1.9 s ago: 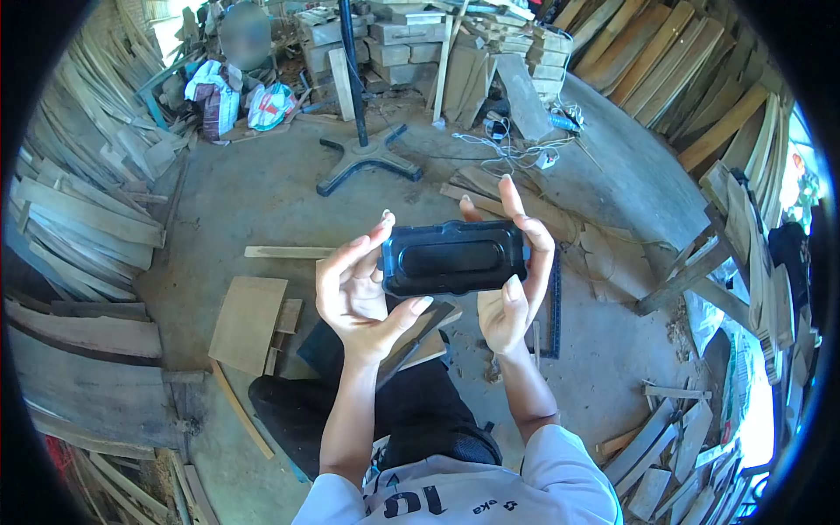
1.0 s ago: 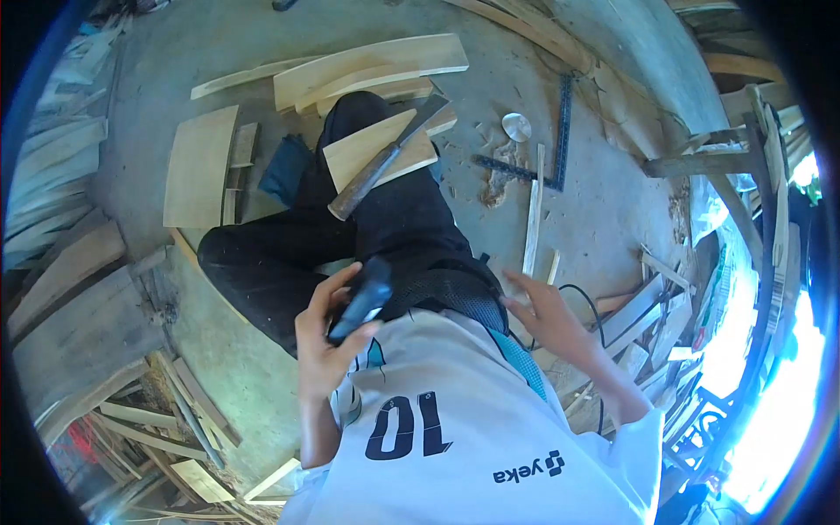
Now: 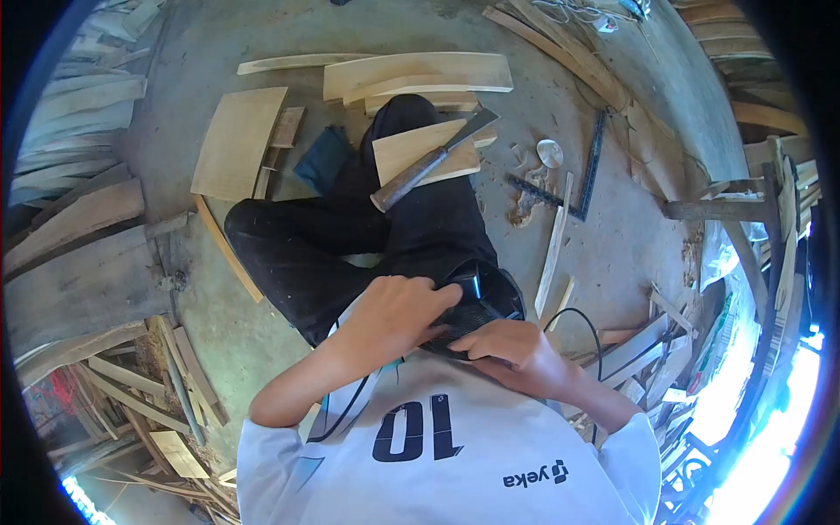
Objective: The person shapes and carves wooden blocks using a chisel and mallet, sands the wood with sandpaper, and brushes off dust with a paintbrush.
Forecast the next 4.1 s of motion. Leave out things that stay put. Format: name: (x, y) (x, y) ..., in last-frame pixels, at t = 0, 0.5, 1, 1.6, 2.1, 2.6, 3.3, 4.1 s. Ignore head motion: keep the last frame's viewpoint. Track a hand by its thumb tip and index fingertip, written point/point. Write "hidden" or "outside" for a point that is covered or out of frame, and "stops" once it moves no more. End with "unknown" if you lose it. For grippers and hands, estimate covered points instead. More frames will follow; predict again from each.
wide chisel with dark handle: (434, 159) (434, 159) (434, 159) (434, 159) (434, 159) (434, 159) (424, 161) (396, 204)
short wide wooden block: (425, 155) (425, 155) (425, 155) (425, 155) (425, 155) (425, 155) (422, 152) (432, 134)
left hand: (442, 322)/(444, 298) (483, 276)/(484, 267) (391, 304)/(381, 317) (465, 212)/(452, 235) (475, 264)/(456, 223) (468, 266)/(460, 234) (416, 188)/(397, 176) (377, 253)/(377, 209)
right hand: (471, 367)/(473, 357) (484, 291)/(493, 277) (459, 271)/(467, 257) (456, 265)/(443, 250) (504, 247)/(509, 244) (534, 341)/(537, 344) (452, 163)/(467, 138) (440, 106)/(444, 96)

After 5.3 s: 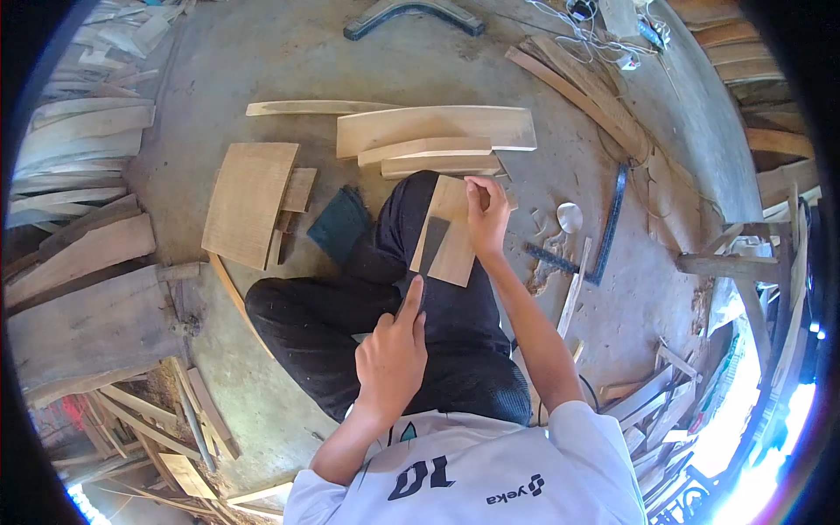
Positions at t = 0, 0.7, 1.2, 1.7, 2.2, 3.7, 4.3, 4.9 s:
wide chisel with dark handle: (420, 278) (419, 264) (420, 273) (391, 301) (351, 324) (405, 355) (393, 361) (312, 384)
short wide wooden block: (449, 231) (452, 230) (447, 231) (453, 230) (460, 253) (447, 261) (466, 249) (375, 395)
left hand: (421, 321)/(417, 280) (420, 310)/(416, 269) (424, 320)/(418, 279) (390, 347)/(375, 310) (349, 389)/(326, 343) (383, 413)/(387, 373) (376, 417)/(370, 379) (405, 413)/(345, 386)
right hand: (471, 184)/(470, 179) (469, 184)/(467, 181) (471, 187)/(468, 185) (457, 200)/(475, 197) (480, 231)/(481, 187) (475, 204)/(439, 231) (523, 199)/(480, 203) (412, 291)/(377, 318)

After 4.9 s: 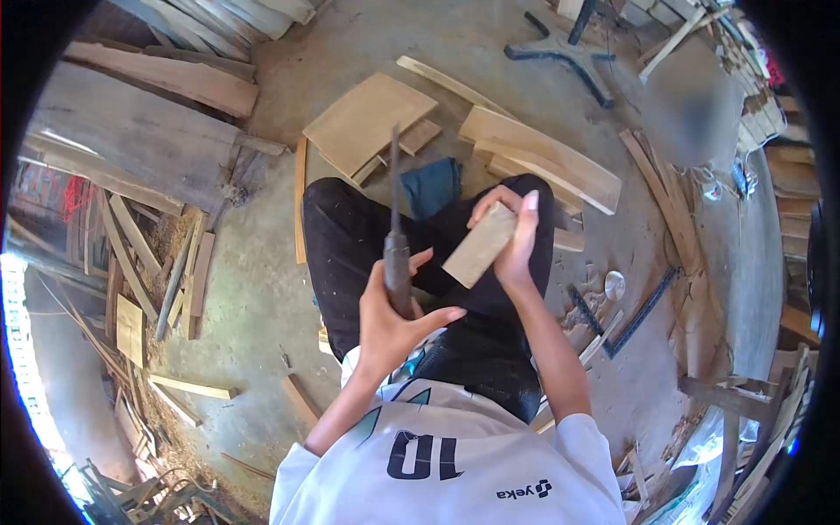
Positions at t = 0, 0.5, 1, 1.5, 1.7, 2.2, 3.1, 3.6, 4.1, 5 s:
wide chisel with dark handle: (395, 236) (446, 176) (423, 195) (420, 227) (419, 236) (421, 233) (383, 243) (385, 238) (422, 239) (420, 231)
short wide wooden block: (480, 244) (470, 182) (439, 202) (448, 205) (449, 207) (444, 208) (440, 210) (441, 213) (450, 220) (438, 221)
left hand: (461, 311)/(417, 262) (463, 216)/(438, 202) (444, 229)/(424, 221) (414, 263)/(415, 232) (409, 268)/(414, 242) (412, 266)/(416, 240) (383, 278)/(378, 250) (384, 276)/(379, 249) (414, 270)/(416, 246) (409, 259)/(414, 238)
right hand: (537, 193)/(480, 220) (448, 175)/(472, 158) (430, 196)/(448, 188) (466, 189)/(456, 189) (464, 186)/(446, 189) (463, 183)/(443, 194) (448, 230)/(429, 198) (434, 206)/(452, 192) (471, 186)/(443, 205) (452, 192)/(438, 208)

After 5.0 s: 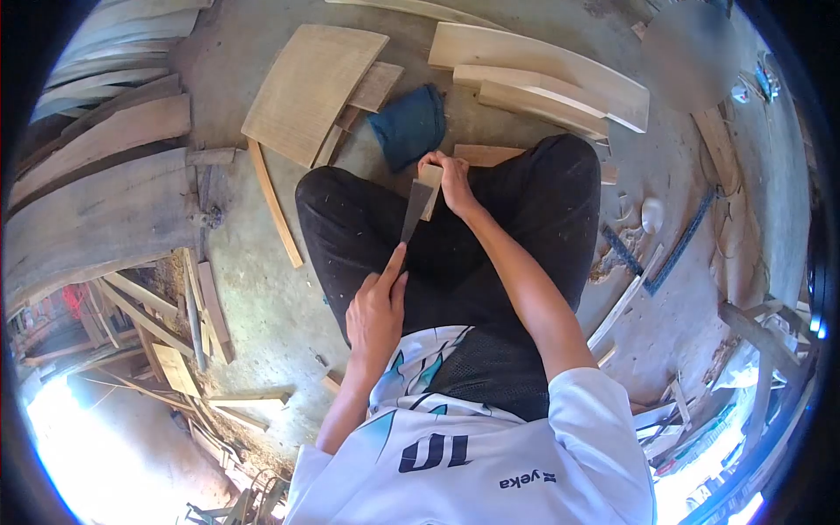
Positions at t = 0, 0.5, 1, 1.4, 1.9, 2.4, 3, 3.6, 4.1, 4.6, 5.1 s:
wide chisel with dark handle: (406, 236) (407, 238) (405, 236) (407, 242) (408, 245) (411, 237) (407, 238) (400, 245) (341, 269) (345, 272) (395, 250)
short wide wooden block: (429, 190) (430, 192) (429, 191) (432, 191) (429, 194) (426, 193) (424, 191) (421, 186) (413, 202) (464, 133) (502, 149)
left hand: (401, 278)/(400, 248) (405, 278)/(403, 245) (399, 279)/(397, 248) (406, 280)/(403, 248) (405, 280)/(404, 249) (411, 274)/(408, 244) (409, 278)/(403, 247) (403, 280)/(400, 250) (352, 306)/(339, 278) (357, 314)/(343, 283) (399, 295)/(393, 259)
right hand: (438, 152)/(425, 172) (441, 154)/(427, 173) (435, 159)/(418, 170) (436, 162)/(422, 170) (436, 166)/(423, 174) (436, 167)/(423, 172) (434, 166)/(422, 173) (433, 166)/(423, 172) (415, 206)/(416, 174) (471, 111)/(485, 96) (505, 144)/(537, 124)

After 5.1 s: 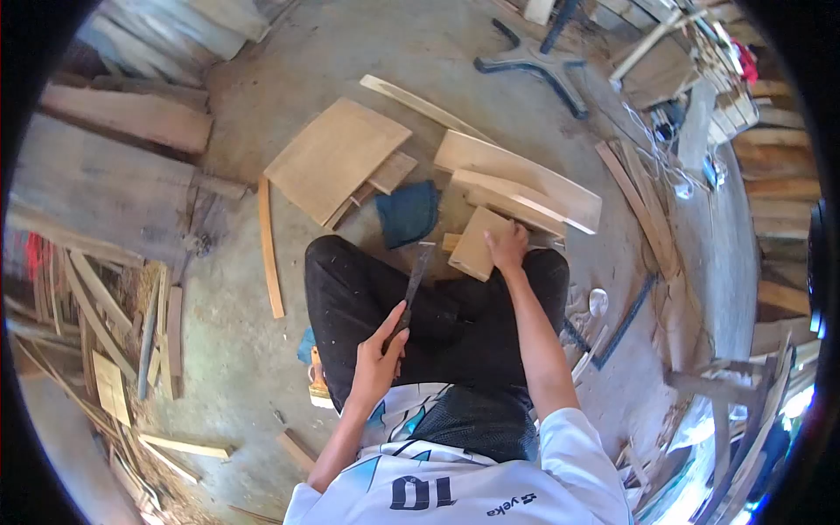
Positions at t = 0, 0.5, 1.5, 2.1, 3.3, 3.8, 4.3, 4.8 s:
wide chisel with dark handle: (408, 299) (450, 266) (451, 262) (449, 267) (453, 267) (448, 263) (454, 260) (448, 275)
left hand: (406, 336)/(404, 307) (444, 294)/(446, 271) (448, 287)/(448, 260) (444, 291)/(447, 270) (451, 294)/(451, 272) (446, 289)/(446, 268) (450, 285)/(452, 263) (442, 300)/(445, 279)
right hand: (485, 238)/(511, 224) (495, 228)/(506, 213) (484, 210)/(486, 210) (482, 215)/(482, 222) stops

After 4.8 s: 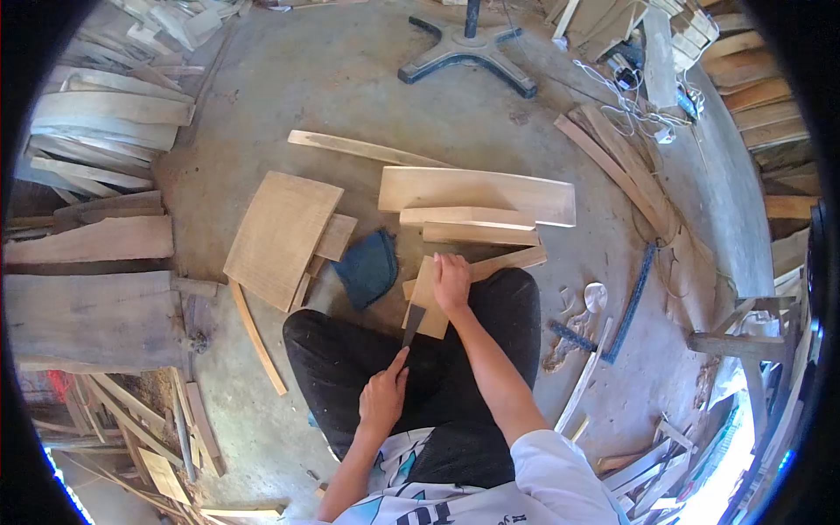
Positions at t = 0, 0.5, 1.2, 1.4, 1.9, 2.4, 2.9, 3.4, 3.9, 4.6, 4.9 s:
wide chisel with dark handle: (407, 341) (411, 323) (417, 326) (415, 339) (416, 321) (310, 379) (282, 419) (281, 415) (292, 416) (278, 361) (279, 369)
short wide wooden block: (430, 298) (431, 298) (432, 299) (432, 299) (432, 298) (426, 307) (335, 264) (274, 240) stops
long narrow wooden block: (493, 265) (493, 265) (493, 265) (493, 265) (493, 265) (493, 265) (493, 265) (493, 265) (432, 238) (427, 317) (424, 323)
left hand: (407, 367)/(405, 345) (412, 349)/(411, 325) (414, 351)/(413, 329) (413, 363)/(410, 340) (415, 345)/(413, 324) (330, 399)/(317, 378) (311, 425)/(299, 408) (303, 422)/(295, 405) (299, 417)/(294, 399) (297, 385)/(281, 372) (320, 418)/(304, 417)
right hand: (438, 256)/(440, 261) (438, 258)/(441, 261) (438, 256)/(440, 262) (437, 257)/(439, 262) (440, 257)/(438, 261) (426, 273)/(445, 263) (361, 239)/(368, 244) (352, 289)/(359, 253) (419, 251)/(418, 227) (406, 350)/(423, 319) (404, 348)/(410, 309)

